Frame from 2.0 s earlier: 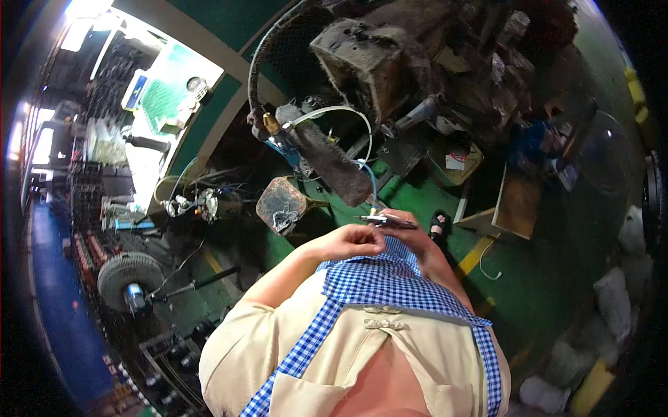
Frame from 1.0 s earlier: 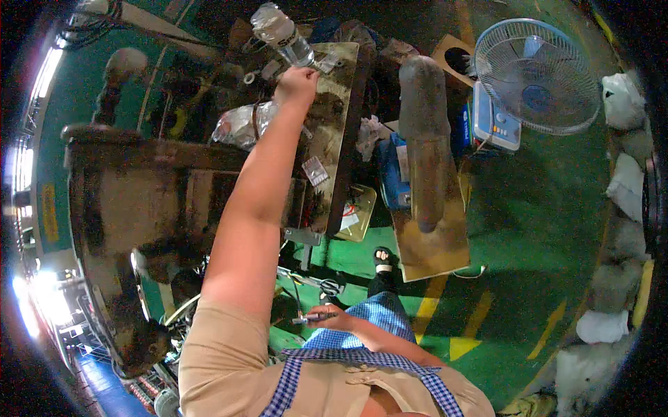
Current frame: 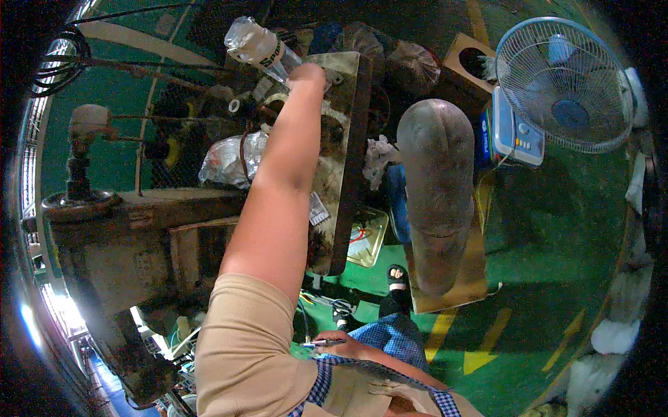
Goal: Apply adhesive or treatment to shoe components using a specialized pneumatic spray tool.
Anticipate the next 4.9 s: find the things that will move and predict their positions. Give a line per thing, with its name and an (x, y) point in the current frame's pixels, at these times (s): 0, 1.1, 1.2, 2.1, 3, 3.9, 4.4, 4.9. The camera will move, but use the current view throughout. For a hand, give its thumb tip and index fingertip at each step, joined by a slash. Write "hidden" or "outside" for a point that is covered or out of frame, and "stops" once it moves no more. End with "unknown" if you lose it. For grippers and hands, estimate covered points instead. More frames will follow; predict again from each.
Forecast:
silver pneumatic spray gun with blue hose: (326, 342) (327, 345) (327, 345) (324, 347) outside (259, 412) (266, 407) (275, 416)
thin metal needle tip: hidden hidden hidden (285, 319) outside outside (266, 414) (260, 412)
left hand: (315, 80)/(313, 79) (324, 90)/(316, 87) (324, 90)/(316, 87) (266, 309)/(271, 311) outside/(252, 416) outside/(258, 415) (264, 416)/(265, 413) (258, 413)/(259, 412)
right hand: (318, 352)/(312, 345) (319, 353)/(314, 348) (319, 353)/(314, 348) (310, 359)/(306, 352) outside outside/(257, 412) (266, 413)/(266, 407) outside/(272, 416)

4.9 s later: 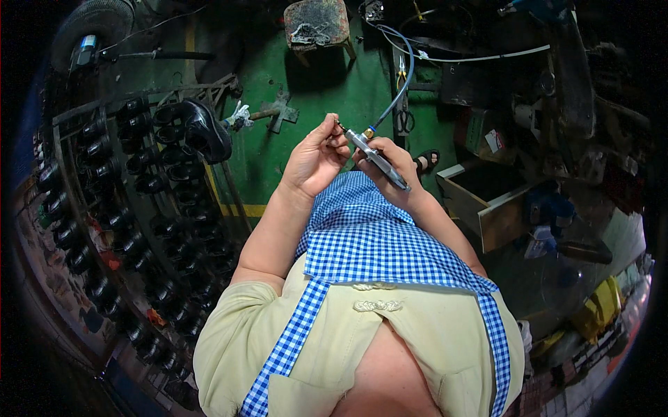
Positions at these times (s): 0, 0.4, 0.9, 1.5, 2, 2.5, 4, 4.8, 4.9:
silver pneumatic spray gun with blue hose: (376, 158) (382, 157) (381, 161) (375, 169) (378, 164) (382, 168) (390, 158) (378, 151) (376, 152)
brass nozzle cap: hidden hidden hidden (315, 121) (332, 126) (336, 126) (347, 108) (342, 102) (343, 102)
left hand: (325, 117)/(334, 120) (332, 118)/(340, 116) (335, 125)/(339, 125) (302, 111)/(306, 92) (321, 119)/(331, 101) (316, 123)/(335, 112) (326, 97)/(342, 106) (323, 91)/(341, 100) (322, 89)/(342, 99)
right hand: (358, 164)/(361, 151) (363, 161)/(365, 150) (362, 164)/(357, 160) (354, 174)/(353, 166) (353, 170)/(358, 163) (356, 175)/(363, 164) (364, 164)/(369, 154) (362, 157)/(367, 144) (360, 157)/(366, 142)

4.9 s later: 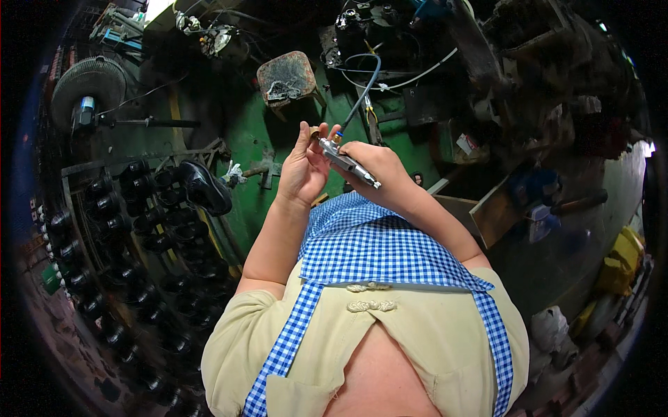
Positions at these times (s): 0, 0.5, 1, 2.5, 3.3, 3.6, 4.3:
silver pneumatic spray gun with blue hose: (349, 164) (350, 152) (348, 146) (358, 155) (360, 152) (358, 146) (337, 156)
left hand: (297, 125)/(314, 130) (293, 120)/(309, 125) (292, 121)/(314, 121) (297, 126)/(315, 118) (311, 134)/(318, 117) (308, 135)/(313, 119) (281, 140)/(287, 129)
right hand: (337, 171)/(339, 157) (334, 161)/(334, 154) (333, 159)/(335, 151) (335, 162)/(336, 150) (335, 163)/(341, 154) (334, 155)/(343, 154) (318, 161)/(320, 150)

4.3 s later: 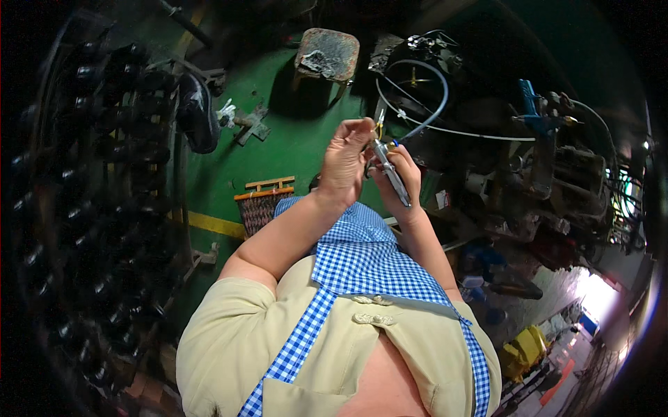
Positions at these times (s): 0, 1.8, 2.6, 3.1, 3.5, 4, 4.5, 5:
silver pneumatic spray gun with blue hose: (391, 174) (302, 114) (272, 150) (263, 144) (260, 160) (255, 167) (254, 175) (261, 163)
brass nozzle cap: (374, 138) (283, 91) (262, 138) (257, 128) (252, 144) (243, 151) (240, 160) (247, 146)
thin metal needle tip: hidden (276, 86) (260, 113) (254, 124) (247, 136) hidden hidden hidden
left hand: (354, 127)/(361, 119) (275, 86)/(283, 84) (256, 133)/(262, 134) (252, 126)/(256, 123) (249, 139)/(253, 138) (237, 149)/(244, 145) (235, 159)/(241, 154) (238, 144)/(247, 142)
right hand: (370, 167)/(377, 158) (282, 120)/(287, 113) (274, 147)/(275, 143) (263, 143)/(265, 140) (260, 156)/(258, 149) (254, 165)/(250, 157) (253, 172)/(249, 164) (257, 164)/(256, 154)

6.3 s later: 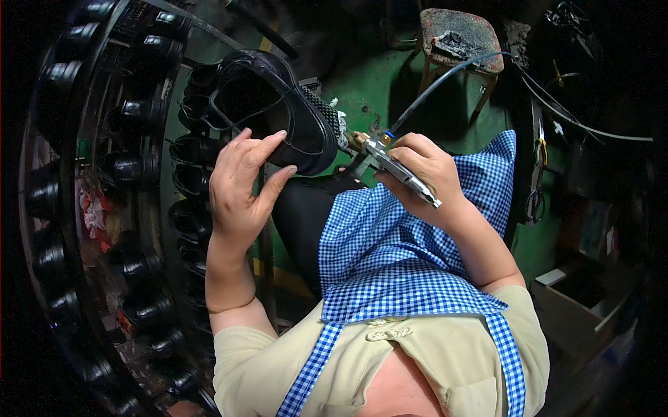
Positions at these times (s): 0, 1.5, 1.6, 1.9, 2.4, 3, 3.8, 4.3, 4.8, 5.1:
silver pneumatic spray gun with blue hose: (400, 171) (403, 177) (404, 175) (400, 148) (367, 88) (330, 110) (351, 104) (337, 68) (338, 75) (328, 97)
brass nozzle cap: (360, 139) (355, 139) (356, 137) (358, 107) (332, 58) (302, 75) (317, 75) (303, 46) (301, 51) (293, 71)
thin metal needle tip: (349, 132) (343, 130) (344, 127) (348, 97) (324, 52) (295, 67) (310, 70) (302, 59) (293, 46) (286, 66)
black leather lace-up shoe: (277, 109) (281, 107) (282, 102) (310, 98) (272, 114) (257, 128) (260, 136) (260, 131) (261, 132) (258, 136)
left hand: (287, 168)/(282, 135) (293, 151)/(319, 115) (294, 147)/(319, 110) (308, 94)/(321, 59) (301, 38)/(285, 19) (281, 30)/(258, 22) (262, 35)/(239, 35) (272, 35)/(249, 33) (273, 34)/(251, 31) (267, 35)/(246, 35)
right hand: (377, 179)/(388, 162) (374, 187)/(389, 168) (374, 186)/(390, 167) (371, 155)/(387, 139) (340, 92)/(354, 85) (312, 112)/(325, 102) (329, 108)/(341, 97) (310, 72)/(325, 70) (310, 80)/(325, 76) (306, 105)/(321, 97)

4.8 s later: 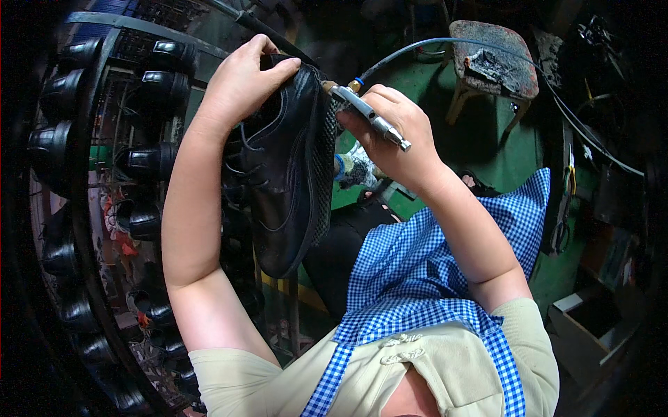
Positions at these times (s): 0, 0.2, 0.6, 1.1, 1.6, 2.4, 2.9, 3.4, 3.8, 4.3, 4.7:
silver pneumatic spray gun with blue hose: (371, 116) (361, 142) (359, 192) (407, 233) (467, 256) (466, 226) (424, 151) (398, 174) (377, 208) (404, 213) (381, 194)
brass nozzle cap: (329, 87) (321, 110) (317, 162) (354, 204) (408, 222) (431, 169) (393, 100) (364, 130) (342, 167) (374, 164) hidden
thin metal needle tip: (319, 80) (312, 104) (309, 157) (344, 199) (396, 215) (417, 151) (383, 87) (355, 119) (334, 158) (366, 150) hidden
black leather lace-up shoe: (287, 165) (284, 168) (279, 170) (294, 181) (308, 180) (315, 156) (301, 139) (295, 147) (289, 153) (287, 157) (295, 158)
left hand: (295, 62)/(269, 55) (288, 62)/(264, 59) (277, 63)/(256, 63) (256, 78)/(258, 67) (212, 180)/(225, 106) (230, 196)/(211, 151) (259, 211)/(226, 193) (271, 238)/(259, 232) (280, 242)/(268, 235) (285, 241)/(268, 232) (302, 249)/(281, 238)
right hand: (340, 121)/(357, 116) (336, 150)/(353, 141) (341, 198)/(347, 185) (382, 245)/(395, 229) (433, 273)/(449, 250) (429, 227)/(447, 212) (394, 146)/(407, 141) (369, 172)/(385, 168) (356, 208)/(371, 202) (383, 216)/(395, 197) (374, 203)/(382, 188)

